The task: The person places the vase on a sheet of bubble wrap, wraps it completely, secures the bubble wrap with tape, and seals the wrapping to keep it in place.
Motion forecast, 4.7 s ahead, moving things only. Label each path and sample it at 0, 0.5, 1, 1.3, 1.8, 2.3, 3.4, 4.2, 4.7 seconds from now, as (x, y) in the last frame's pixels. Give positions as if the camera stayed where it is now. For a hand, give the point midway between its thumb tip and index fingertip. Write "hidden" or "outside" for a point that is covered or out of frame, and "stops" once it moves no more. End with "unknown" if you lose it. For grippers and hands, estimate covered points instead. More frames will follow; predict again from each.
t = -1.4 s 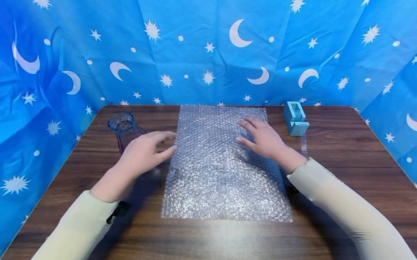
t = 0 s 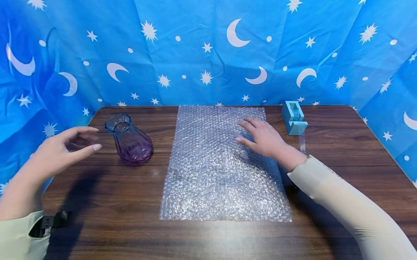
purple and blue glass vase: (130, 139) (130, 139) (130, 139) (130, 139) (130, 140) (130, 140) (125, 134) (133, 125) (147, 126)
left hand: (94, 137) (104, 131) (115, 140) (120, 146) (123, 146) (125, 145) (121, 138) (127, 132) (138, 132)

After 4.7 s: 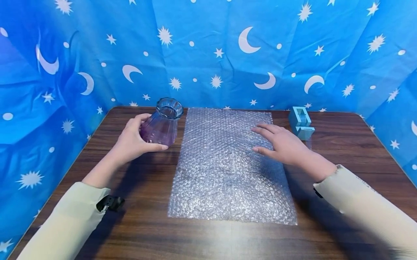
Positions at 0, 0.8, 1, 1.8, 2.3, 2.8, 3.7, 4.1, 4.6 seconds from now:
purple and blue glass vase: (162, 125) (190, 130) (196, 132) (213, 140) (216, 141) (221, 145) (229, 163) (233, 175) (239, 180)
left hand: (150, 131) (173, 135) (178, 135) (194, 140) (198, 142) (205, 145) (212, 163) (217, 174) (225, 180)
right hand: (243, 139) (226, 138) (221, 137) (212, 141) (209, 144) (213, 146) (222, 164) (227, 174) (232, 180)

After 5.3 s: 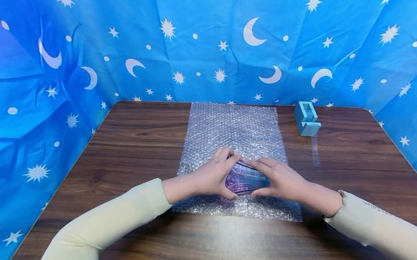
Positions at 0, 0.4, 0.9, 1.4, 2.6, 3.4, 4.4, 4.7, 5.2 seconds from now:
purple and blue glass vase: (246, 178) (247, 178) (244, 176) (241, 175) (241, 175) (239, 173) (240, 171) (240, 170) (240, 167)
bubble wrap sheet: (236, 159) (236, 159) (236, 159) (236, 159) (236, 159) (234, 158) (235, 153) (235, 151) (235, 149)
left hand: (231, 177) (231, 177) (231, 173) (224, 194) (231, 211) (227, 199) (226, 170) (227, 168) (224, 164)
right hand: (238, 177) (238, 177) (237, 175) (236, 173) (237, 173) (236, 171) (235, 167) (235, 166) (237, 162)

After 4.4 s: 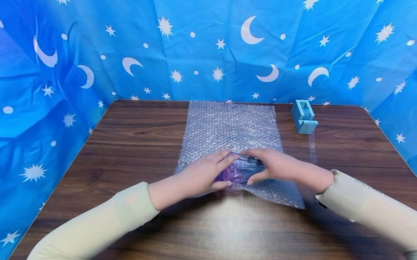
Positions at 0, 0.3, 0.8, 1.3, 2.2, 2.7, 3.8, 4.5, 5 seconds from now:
purple and blue glass vase: (238, 170) (239, 168) (238, 165) (241, 160) (240, 159) (239, 158) (237, 156) stops
bubble wrap sheet: (233, 152) (233, 150) (234, 148) (233, 146) (233, 144) stops
left hand: (225, 169) (225, 167) (223, 162) (224, 156) (224, 153) (224, 156) (229, 194) (222, 161) (224, 151)
right hand: (233, 166) (234, 164) (236, 160) (230, 199) (228, 169) (225, 157) (223, 151) (222, 149) (221, 148)

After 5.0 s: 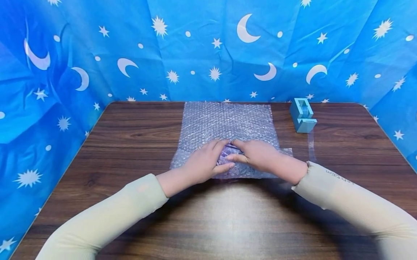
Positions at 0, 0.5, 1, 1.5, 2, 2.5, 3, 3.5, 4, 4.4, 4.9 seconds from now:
left hand: (222, 152) (221, 151) (222, 149) (222, 149) (222, 146) (221, 144) (220, 140) (215, 132) (222, 152) (219, 155) (217, 155)
right hand: (219, 149) (218, 147) (220, 144) (220, 144) (223, 144) (224, 159) (219, 157) (218, 154) (220, 152) stops

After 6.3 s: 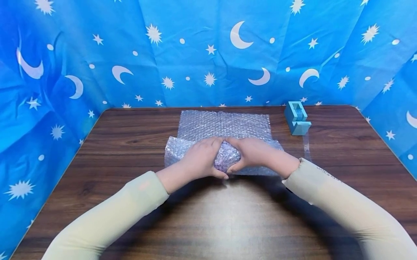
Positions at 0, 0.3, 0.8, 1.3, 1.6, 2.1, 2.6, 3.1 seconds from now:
right hand: (217, 154) (215, 155) (214, 159) (215, 149) (222, 145) (216, 156) (215, 156) (213, 155)

